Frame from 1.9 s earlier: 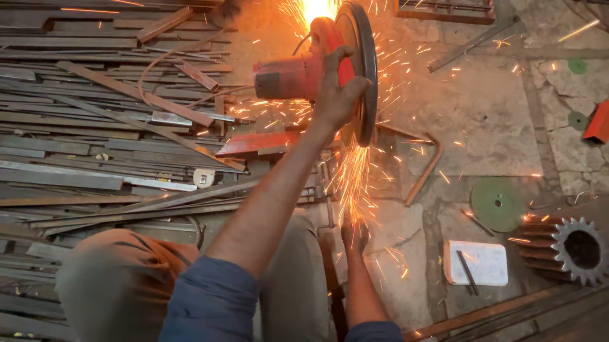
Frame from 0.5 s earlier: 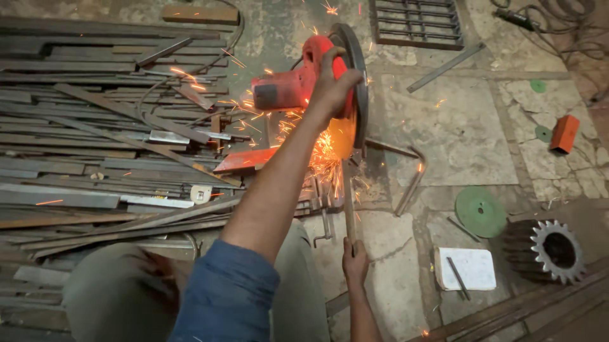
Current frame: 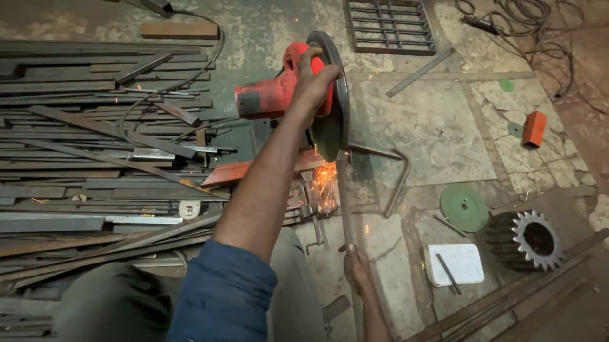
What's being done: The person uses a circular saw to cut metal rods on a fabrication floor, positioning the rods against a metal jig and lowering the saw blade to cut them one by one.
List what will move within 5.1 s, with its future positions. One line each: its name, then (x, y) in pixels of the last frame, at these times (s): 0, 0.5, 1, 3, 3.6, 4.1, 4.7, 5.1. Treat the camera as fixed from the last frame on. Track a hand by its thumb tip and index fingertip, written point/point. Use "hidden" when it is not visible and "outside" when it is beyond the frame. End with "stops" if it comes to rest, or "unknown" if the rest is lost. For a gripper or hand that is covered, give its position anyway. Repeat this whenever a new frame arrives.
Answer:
red chop saw head with cutting disc: (295, 90) (300, 102) (306, 104) (266, 76) (286, 88) (295, 90) stops
long thin steel rod: (349, 237) (349, 265) outside hidden hidden hidden hidden hidden
long thin steel rod: (147, 237) hidden hidden (172, 209) (323, 249) (335, 235) (333, 221) (331, 217)
left hand: (337, 70)/(320, 48) (326, 75)/(313, 74) (321, 80)/(319, 74) (346, 62)/(306, 33) (330, 66)/(301, 41) (327, 74)/(300, 48) (326, 75)/(308, 48) (324, 86)/(310, 61)
right hand: (351, 244)/(340, 250) (352, 258)/(337, 266) outside (269, 219)/(274, 221) (351, 314)/(365, 302) (335, 285)/(339, 285) (329, 252)/(336, 260) (328, 251)/(333, 253)

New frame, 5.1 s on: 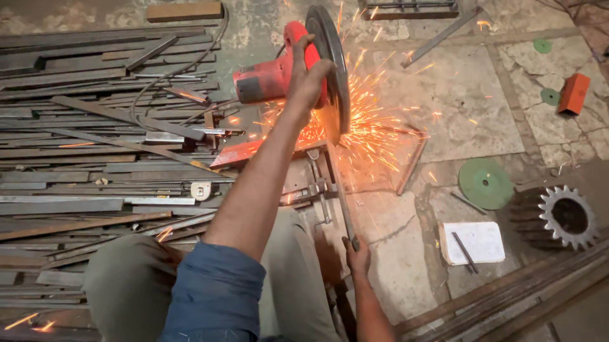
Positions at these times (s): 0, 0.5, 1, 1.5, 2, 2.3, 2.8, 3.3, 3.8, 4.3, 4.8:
red chop saw head with cutting disc: (297, 74) (296, 74) (298, 74) (304, 75) (300, 73) (293, 67) (289, 53) (289, 53) (289, 53) (294, 50) (293, 62)
long thin steel rod: (344, 204) (343, 203) (345, 203) (345, 207) (348, 206) (350, 225) (503, 280) (410, 205) (344, 201) (338, 192) (337, 192)
left hand: (328, 65)/(313, 37) (329, 70)/(312, 40) (336, 73)/(321, 46) (344, 84)/(325, 53) (341, 76)/(322, 46) (329, 50)/(291, 26) (293, 287)/(286, 250) (298, 252)/(294, 220) (294, 57)/(270, 35) (321, 1)/outside (326, 39)/(302, 19)
right hand: (343, 237)/(349, 239) (342, 236)/(352, 237) (344, 238)/(355, 243) (344, 234)/(347, 235) (349, 234)/(350, 243) (358, 261)/(352, 267) (437, 278)/(435, 276) (399, 254)/(396, 264) (353, 253)/(352, 254) (343, 226)/(342, 237) (341, 225)/(343, 237)

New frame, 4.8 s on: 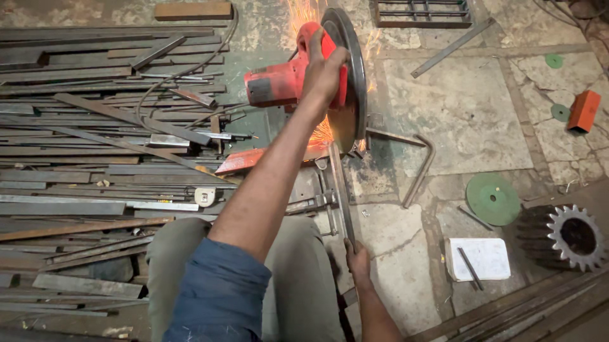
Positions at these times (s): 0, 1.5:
right hand: (346, 238)/(348, 251) (347, 227)/(349, 234)

